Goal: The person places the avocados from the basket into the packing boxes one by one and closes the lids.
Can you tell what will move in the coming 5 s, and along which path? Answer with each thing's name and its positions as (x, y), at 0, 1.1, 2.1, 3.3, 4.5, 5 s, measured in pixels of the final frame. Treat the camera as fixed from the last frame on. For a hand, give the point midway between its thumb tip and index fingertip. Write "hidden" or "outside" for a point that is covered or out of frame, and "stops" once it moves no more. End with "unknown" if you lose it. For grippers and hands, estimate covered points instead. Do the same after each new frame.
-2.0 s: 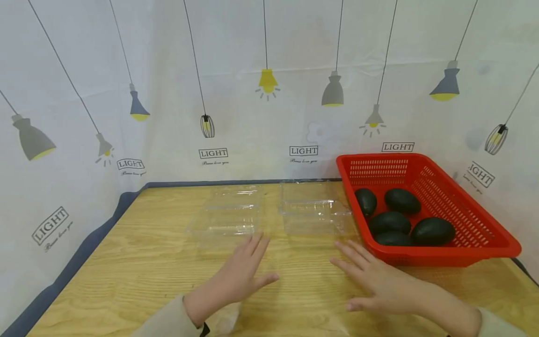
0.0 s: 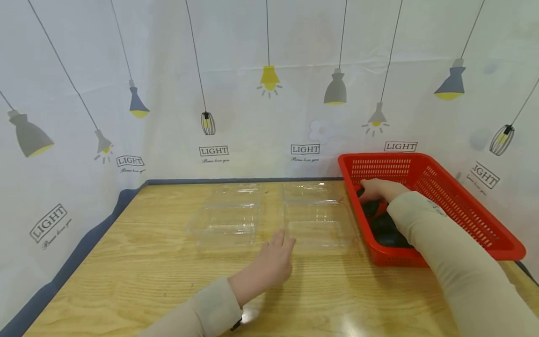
dark green avocado: hidden (371, 200) (357, 171) (303, 227) stops

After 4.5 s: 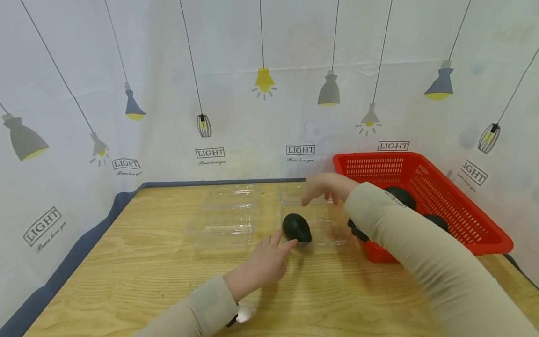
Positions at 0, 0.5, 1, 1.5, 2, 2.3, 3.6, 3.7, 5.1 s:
dark green avocado: (402, 197) (402, 197) (402, 197) (394, 199) (385, 201) (377, 201) (369, 192) (369, 190) (331, 183)
right hand: (304, 194) (353, 175) (377, 182) unknown

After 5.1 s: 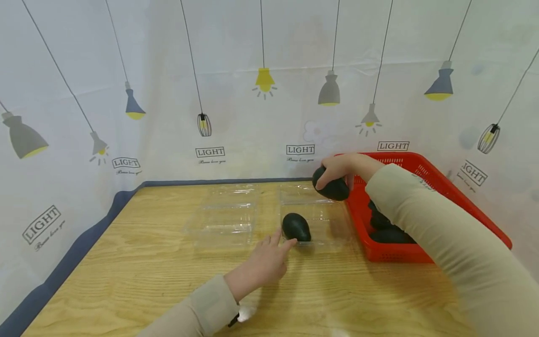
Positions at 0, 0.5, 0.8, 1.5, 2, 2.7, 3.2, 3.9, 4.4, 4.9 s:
dark green avocado: (331, 183) (316, 204) (317, 214) (315, 219) (311, 223) stops
clear plastic clamshell box: (314, 221) (314, 221) (314, 221) (306, 221) (300, 219) stops
left hand: (290, 247) (290, 248) (291, 248) (286, 247) (278, 245) stops
right hand: (319, 181) (306, 201) (307, 213) (305, 215) (300, 219) (300, 221) (317, 180) (376, 197) (379, 213) (377, 215)

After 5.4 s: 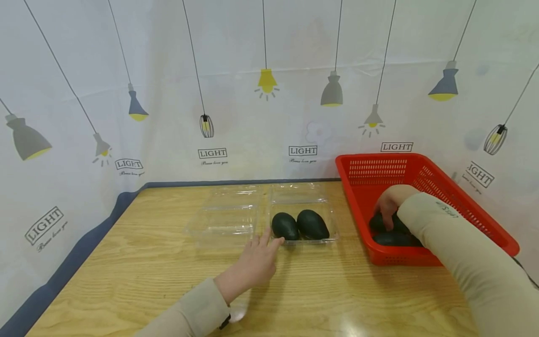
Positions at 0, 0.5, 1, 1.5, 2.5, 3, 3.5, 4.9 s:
dark green avocado: (387, 223) (389, 215) (383, 192) (357, 183) (312, 222) (315, 226) (316, 227) (318, 231)
right hand: (377, 221) (374, 215) (368, 193) (345, 183) (305, 220) (308, 224) stops

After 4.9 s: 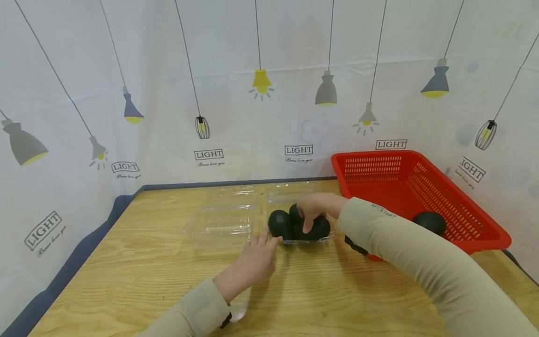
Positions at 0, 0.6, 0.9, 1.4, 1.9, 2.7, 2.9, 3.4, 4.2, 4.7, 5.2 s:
left hand: (277, 246) (277, 246) (276, 246) (271, 253) (271, 255) (274, 256) (274, 254) (275, 254) (263, 243) (261, 238) (267, 240)
right hand: (304, 223) (300, 188) (300, 173) (302, 171) (308, 176) (312, 173) (313, 168) (311, 160) (317, 198) (325, 236) (327, 236)

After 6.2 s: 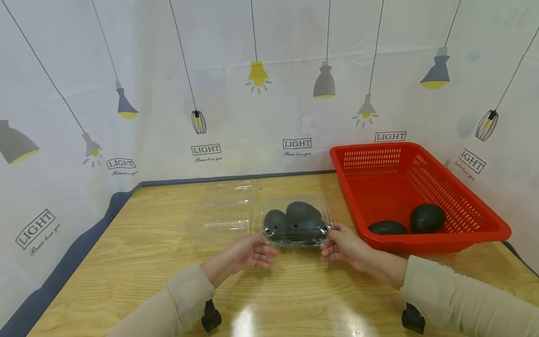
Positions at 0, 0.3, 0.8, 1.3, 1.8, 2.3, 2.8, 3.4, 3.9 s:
dark green avocado: (276, 225) (276, 225) (276, 225) (276, 225) (276, 225) (274, 216) (274, 197) (272, 183) (272, 183)
dark green avocado: (302, 212) (302, 212) (302, 212) (302, 212) (302, 212) (299, 203) (297, 185) (292, 174) (291, 172)
clear plastic clamshell box: (296, 223) (296, 220) (295, 220) (296, 221) (295, 220) (293, 213) (292, 195) (289, 182) (288, 182)
left hand: (270, 240) (271, 240) (270, 240) (263, 244) (239, 222) (238, 228) (239, 234) (246, 237) (245, 242)
right hand: (326, 227) (324, 225) (325, 225) (318, 280) (297, 228) (287, 220) (286, 197) (288, 185) (290, 179)

